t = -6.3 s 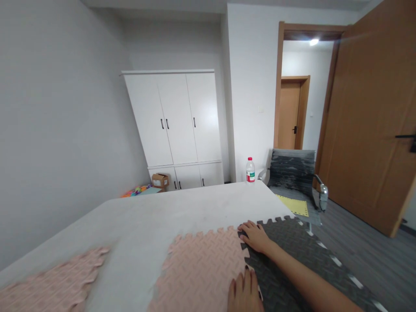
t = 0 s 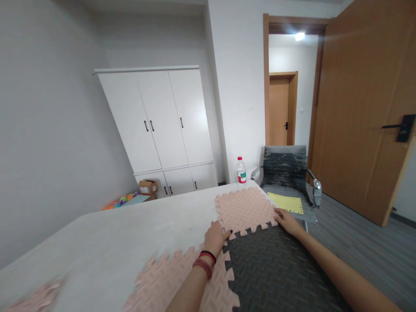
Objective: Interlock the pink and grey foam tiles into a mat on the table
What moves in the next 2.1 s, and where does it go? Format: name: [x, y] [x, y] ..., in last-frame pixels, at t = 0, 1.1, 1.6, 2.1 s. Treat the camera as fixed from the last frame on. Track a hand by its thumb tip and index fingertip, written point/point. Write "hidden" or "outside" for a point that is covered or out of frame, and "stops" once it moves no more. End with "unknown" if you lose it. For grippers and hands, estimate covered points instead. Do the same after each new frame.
left hand: [229, 229]/[221, 224] [252, 230]/[239, 215] [251, 226]/[239, 215] [252, 225]/[242, 216]
right hand: [276, 217]/[274, 210] [261, 229]/[272, 211] [271, 221]/[274, 211] [275, 220]/[273, 211]

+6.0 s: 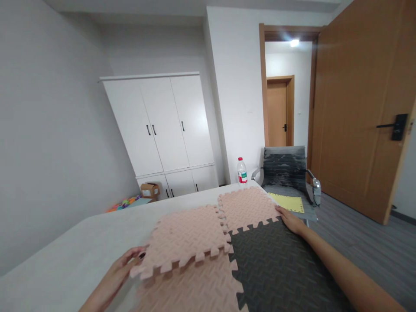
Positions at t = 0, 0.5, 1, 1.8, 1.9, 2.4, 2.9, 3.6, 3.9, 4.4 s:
pink foam tile: [185, 236] [184, 227] [193, 219] stops
left hand: [146, 257]/[148, 251] [150, 243]/[150, 236] [166, 232]/[166, 227] [166, 233]/[167, 227] [163, 235]/[164, 228] [164, 238]/[161, 233] [186, 243]/[174, 249] [187, 246]/[176, 244] stops
right hand: [282, 215]/[276, 208] [280, 215]/[275, 209] [280, 215]/[275, 209] [280, 215]/[275, 209] [280, 215]/[275, 209] [280, 215]/[275, 209] [280, 216]/[276, 209] [248, 222]/[244, 216] [214, 235]/[215, 223] [208, 237]/[216, 223]

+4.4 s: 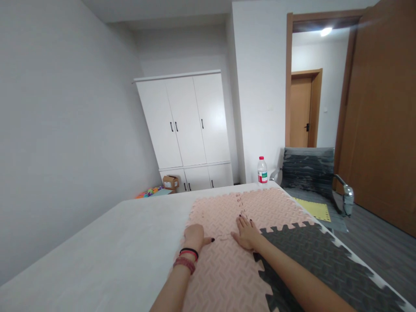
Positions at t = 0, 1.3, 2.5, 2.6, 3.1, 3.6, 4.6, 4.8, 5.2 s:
left hand: [210, 237]/[200, 234] [190, 244]/[193, 235] [202, 241]/[191, 224] [202, 241]/[190, 224] [203, 242]/[191, 229] [201, 239]/[192, 230] [205, 213]/[196, 214] [216, 207]/[208, 203] [241, 201]/[238, 196]
right hand: [231, 231]/[237, 219] [221, 234]/[236, 219] [242, 233]/[240, 216] [243, 231]/[241, 216] [243, 218]/[241, 208] [242, 219]/[240, 209] [290, 205]/[289, 200] [288, 205]/[288, 200] [286, 203]/[287, 199]

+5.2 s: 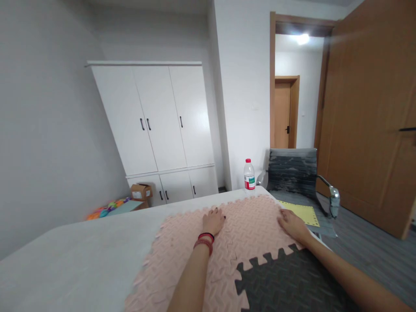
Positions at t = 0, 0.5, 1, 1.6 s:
left hand: [226, 218]/[222, 211] [225, 219]/[222, 211] [227, 227]/[222, 213] [229, 239]/[224, 229]

